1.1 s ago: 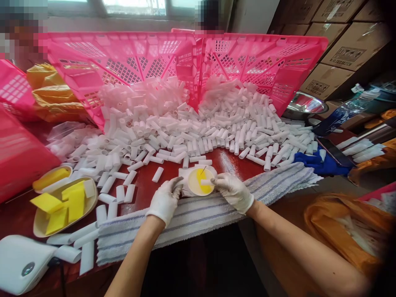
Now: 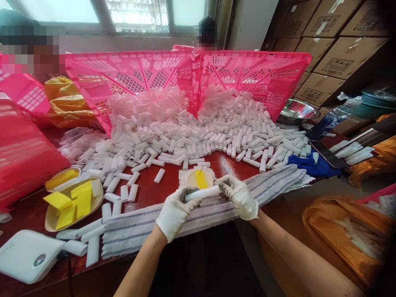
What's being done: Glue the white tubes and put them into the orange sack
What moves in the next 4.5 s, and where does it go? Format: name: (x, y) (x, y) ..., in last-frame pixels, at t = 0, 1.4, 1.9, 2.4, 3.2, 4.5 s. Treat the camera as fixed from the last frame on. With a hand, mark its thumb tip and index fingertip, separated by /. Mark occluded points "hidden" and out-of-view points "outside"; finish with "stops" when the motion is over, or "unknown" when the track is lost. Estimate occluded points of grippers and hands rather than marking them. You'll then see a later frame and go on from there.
white tube: (194, 196) (220, 203) hidden hidden hidden hidden
white tube: (211, 191) (234, 199) hidden hidden hidden hidden
white tube: (159, 176) (159, 176) (161, 174) (162, 175) (163, 176) (177, 188)
white tube: hidden hidden hidden (241, 162) (207, 182) (215, 189)
left hand: (201, 200)/(197, 191) (221, 199)/(220, 206) (175, 176)/(167, 172) (169, 178)/(168, 171) (167, 176)/(163, 173) (185, 189)/(179, 184)
right hand: (218, 182)/(217, 185) (248, 199)/(242, 186) (309, 198)/(304, 194) (237, 169)/(233, 163) (210, 188)/(206, 185) (212, 194)/(208, 191)

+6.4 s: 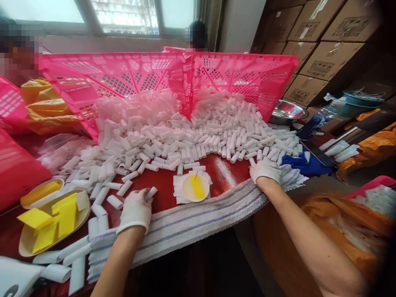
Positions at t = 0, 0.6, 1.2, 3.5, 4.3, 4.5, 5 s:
white tube: (150, 193) (170, 186) (172, 195) hidden hidden hidden hidden
white tube: (252, 163) (201, 182) (202, 188) hidden hidden hidden hidden
white tube: hidden hidden hidden (148, 191) (170, 188) (170, 183) (171, 185)
white tube: hidden hidden hidden hidden (214, 175) (218, 172) (198, 180)
left hand: (151, 195)/(148, 190) (174, 185)/(170, 178) (178, 194)/(173, 188) (145, 192)/(149, 187) (173, 189)/(171, 182) (173, 184)/(171, 178) (174, 185)/(171, 177)
right hand: (250, 163)/(259, 150) (203, 181)/(204, 181) (209, 190)/(204, 183) unknown

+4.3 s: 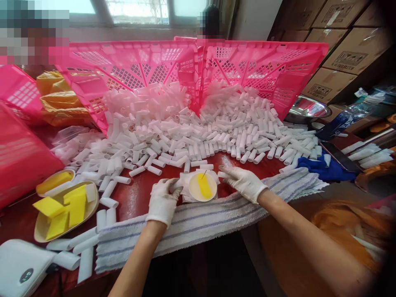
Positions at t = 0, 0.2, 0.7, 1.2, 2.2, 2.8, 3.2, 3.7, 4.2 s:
white tube: (177, 186) (177, 181) (178, 182) (176, 190) (183, 198) (197, 212) (232, 228) hidden hidden
white tube: (223, 175) (228, 172) (206, 180) (209, 189) (212, 194) (216, 207) (238, 227) hidden hidden
white tube: (155, 171) (155, 171) (155, 171) (155, 171) (155, 171) (155, 171) (155, 171) (156, 186) (157, 194)
left hand: (180, 187)/(178, 180) (180, 182)/(178, 176) (181, 183)/(178, 174) (182, 187)/(177, 183) (191, 201)/(187, 190) (207, 217)/(205, 207) (230, 218)/(233, 225) unknown
right hand: (224, 179)/(219, 170) (231, 176)/(226, 168) (213, 178)/(211, 176) (214, 190)/(211, 185) (217, 197)/(214, 191) (222, 202)/(220, 203) (245, 211)/(244, 224) (310, 173)/(306, 174) (269, 154)/(265, 154)

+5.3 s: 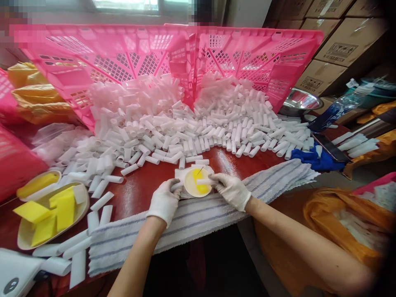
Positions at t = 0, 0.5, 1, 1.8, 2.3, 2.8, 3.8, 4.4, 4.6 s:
white tube: (177, 186) (173, 191) (188, 204) (228, 216) hidden hidden hidden hidden hidden
white tube: (205, 181) (207, 187) (212, 196) (234, 210) hidden hidden hidden hidden hidden
white tube: hidden hidden hidden hidden hidden hidden (221, 179) (220, 176) (204, 179)
left hand: (180, 187)/(179, 181) (177, 191)/(174, 185) (195, 205)/(191, 195) (213, 200)/(215, 199) (194, 155)/(193, 149) (172, 168)/(176, 163) (172, 187)/(173, 181) (168, 187)/(162, 185) (175, 189)/(168, 186)
right hand: (213, 183)/(209, 178) (213, 189)/(209, 181) (219, 193)/(218, 188) (240, 196)/(236, 203) (279, 148)/(277, 145) (226, 131)/(226, 127) (226, 179)/(222, 174) (223, 179)/(221, 173) (210, 176)/(207, 175)

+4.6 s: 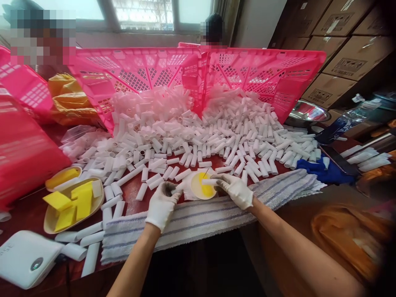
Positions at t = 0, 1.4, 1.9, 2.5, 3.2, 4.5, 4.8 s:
white tube: (179, 187) (191, 192) (215, 216) hidden hidden hidden hidden
white tube: (210, 181) (215, 191) (221, 216) hidden hidden hidden hidden
white tube: hidden hidden (166, 198) (167, 193) (185, 180) (186, 196) (201, 205)
white tube: hidden hidden hidden hidden (212, 177) (222, 196) (217, 201)
left hand: (182, 189)/(176, 187) (198, 194)/(187, 189) (212, 203)/(214, 212) (170, 194)/(164, 189) (189, 181)/(185, 179) (195, 197)/(189, 192) (208, 209)/(204, 201)
right hand: (216, 179)/(213, 178) (221, 193)/(221, 188) (222, 206)/(223, 213) (260, 175)/(256, 173) (217, 176)/(214, 178) (218, 201)/(216, 197) (225, 197)/(222, 197)

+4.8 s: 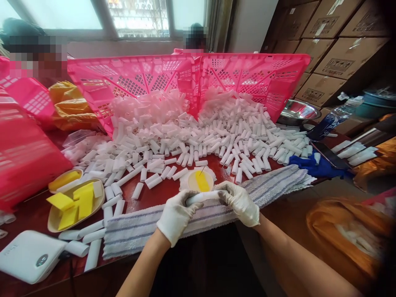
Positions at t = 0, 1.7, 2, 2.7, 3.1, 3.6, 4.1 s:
white tube: hidden (165, 180) (175, 182) (179, 188) (181, 186) (181, 189) (191, 199)
white tube: hidden (243, 165) (226, 173) (206, 179) (206, 184) (208, 187) (212, 194)
left hand: (202, 202)/(199, 196) (170, 178)/(164, 177) (181, 182)/(175, 177) (181, 189)/(180, 184) (186, 186)/(183, 181) (185, 189)/(182, 184) (201, 202)/(195, 194)
right hand: (218, 191)/(216, 192) (238, 169)/(237, 168) (230, 167)/(226, 170) (212, 182)/(206, 176) (212, 188)/(208, 182) (212, 189)/(210, 179) (216, 193)/(215, 189)

